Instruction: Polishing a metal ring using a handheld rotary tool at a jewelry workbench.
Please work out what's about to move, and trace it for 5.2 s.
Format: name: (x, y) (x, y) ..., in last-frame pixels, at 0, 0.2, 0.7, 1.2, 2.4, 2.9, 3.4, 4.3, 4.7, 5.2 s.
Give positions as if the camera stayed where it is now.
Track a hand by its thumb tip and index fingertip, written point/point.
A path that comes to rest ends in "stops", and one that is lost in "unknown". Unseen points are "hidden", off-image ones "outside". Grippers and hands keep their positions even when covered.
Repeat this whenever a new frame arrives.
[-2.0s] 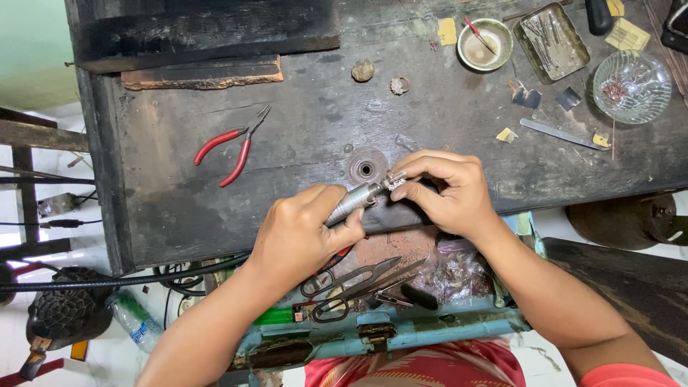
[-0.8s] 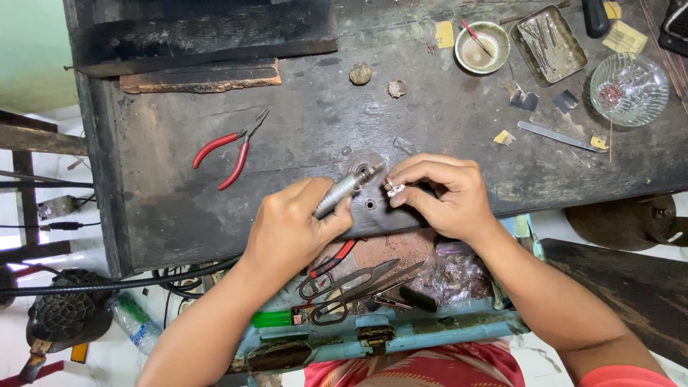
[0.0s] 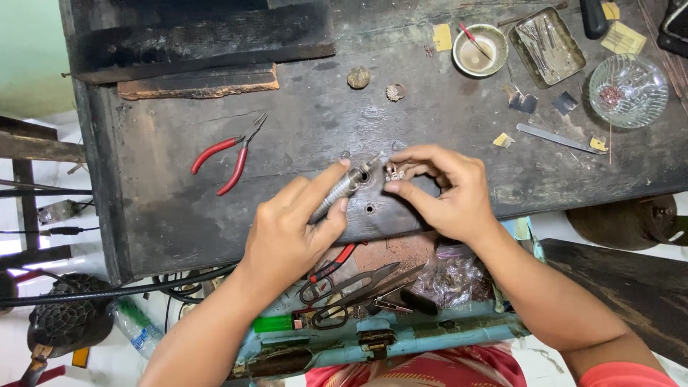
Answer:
silver rotary tool handpiece: (340, 190) (348, 194) (359, 208) (350, 212) (362, 223) (362, 216) (348, 222) (341, 226) stops
left hand: (341, 201)/(346, 172) (342, 209)/(354, 183) (351, 221)/(366, 198) (359, 229)/(376, 210) (378, 244)/(391, 218) (360, 230)/(375, 200) (358, 231)/(372, 200) (349, 237)/(365, 219) (346, 239)/(367, 221) (341, 241)/(365, 218)
right hand: (387, 184)/(395, 158) (387, 181)/(387, 169) (403, 191)/(403, 189) (399, 193)/(401, 194) (405, 199)/(420, 206) (395, 201)/(399, 179) (385, 200)/(394, 170) (379, 214)/(389, 174) (383, 213)/(376, 165) (374, 221)/(364, 189)

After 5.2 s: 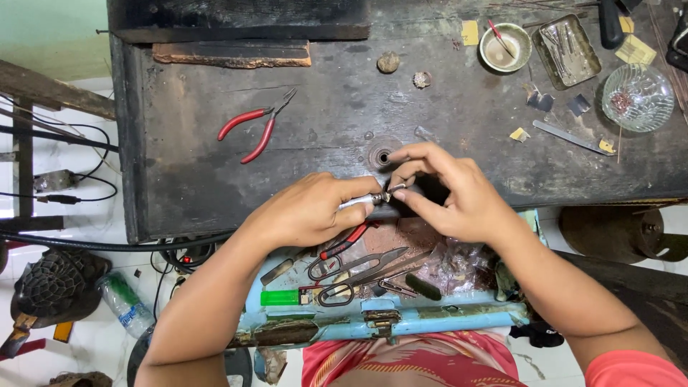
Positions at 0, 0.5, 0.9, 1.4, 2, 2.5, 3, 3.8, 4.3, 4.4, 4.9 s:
silver rotary tool handpiece: (360, 201) (355, 204) (354, 201) (356, 203) (353, 202) (353, 189) (364, 169) (379, 176) stops
ornate metal ring: (416, 150) (416, 150) hidden hidden hidden (417, 154) (418, 149) (418, 163) stops
small yellow sandpaper scrap: (398, 188) (394, 194) (396, 193) (399, 191) (430, 139) (455, 98) stops
left hand: (364, 212)/(386, 194) (361, 212)/(382, 197) (361, 207)/(383, 195) (362, 210)/(383, 197) (361, 207)/(380, 201) (362, 199)/(372, 191) (367, 182)/(367, 166) (381, 194)/(380, 169) stops
right hand: (399, 193)/(392, 161) (397, 196)/(376, 171) (390, 187)/(377, 171) (399, 190)/(381, 161) (413, 173)/(412, 149) (417, 164)/(415, 143) (415, 158)/(419, 136) (415, 165)/(420, 156) stops

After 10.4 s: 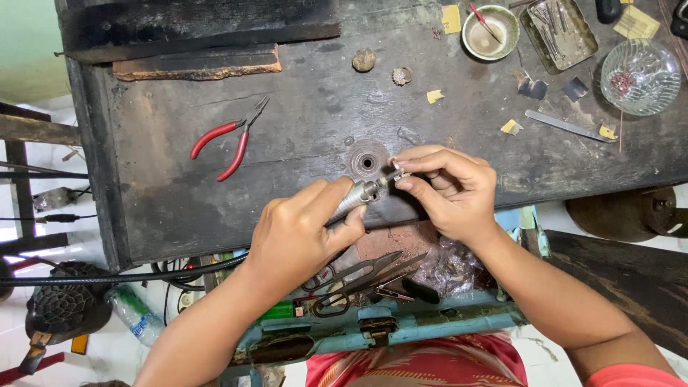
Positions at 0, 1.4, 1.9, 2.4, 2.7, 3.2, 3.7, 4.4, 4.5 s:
silver rotary tool handpiece: (354, 197) (333, 179) (336, 185) stops
ornate metal ring: (399, 173) (386, 158) (386, 159) stops
left hand: (363, 210)/(354, 192) (343, 191)/(336, 170) (345, 197)/(338, 178) (344, 194)/(335, 175) (347, 198)/(337, 180) stops
right hand: (393, 178)/(400, 170) (384, 159)/(388, 153) (380, 161)/(387, 160) (378, 164)/(385, 163) stops

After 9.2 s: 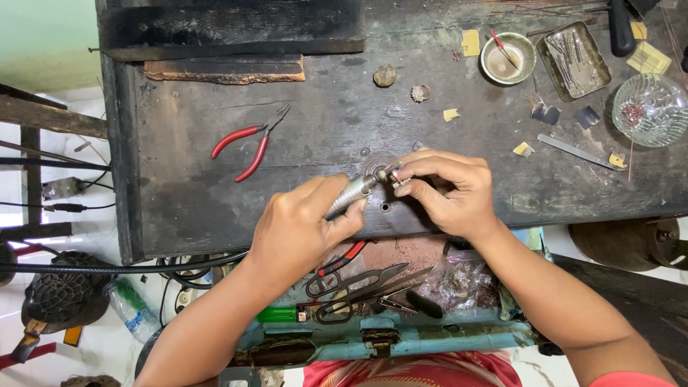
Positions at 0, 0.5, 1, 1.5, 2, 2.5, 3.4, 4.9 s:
silver rotary tool handpiece: (350, 193) (358, 198) (350, 193) (353, 196) (344, 187) (330, 171) (338, 175) (349, 174)
ornate metal ring: (399, 180) (401, 179) (401, 182) (398, 178) (401, 179) (407, 180) (404, 167) (412, 162)
left hand: (363, 205)/(350, 190) (366, 209)/(353, 195) (362, 202)/(348, 191) (365, 207)/(351, 194) (358, 195)/(344, 185) (343, 176)/(330, 173) (352, 181)/(335, 176) (354, 187)/(349, 164)
right hand: (392, 182)/(398, 181) (392, 180)/(400, 180) (393, 182)/(400, 182) (391, 185)/(397, 184) (395, 186)/(401, 187) (400, 188)/(410, 189) (398, 177)/(407, 168) (400, 171)/(414, 149)

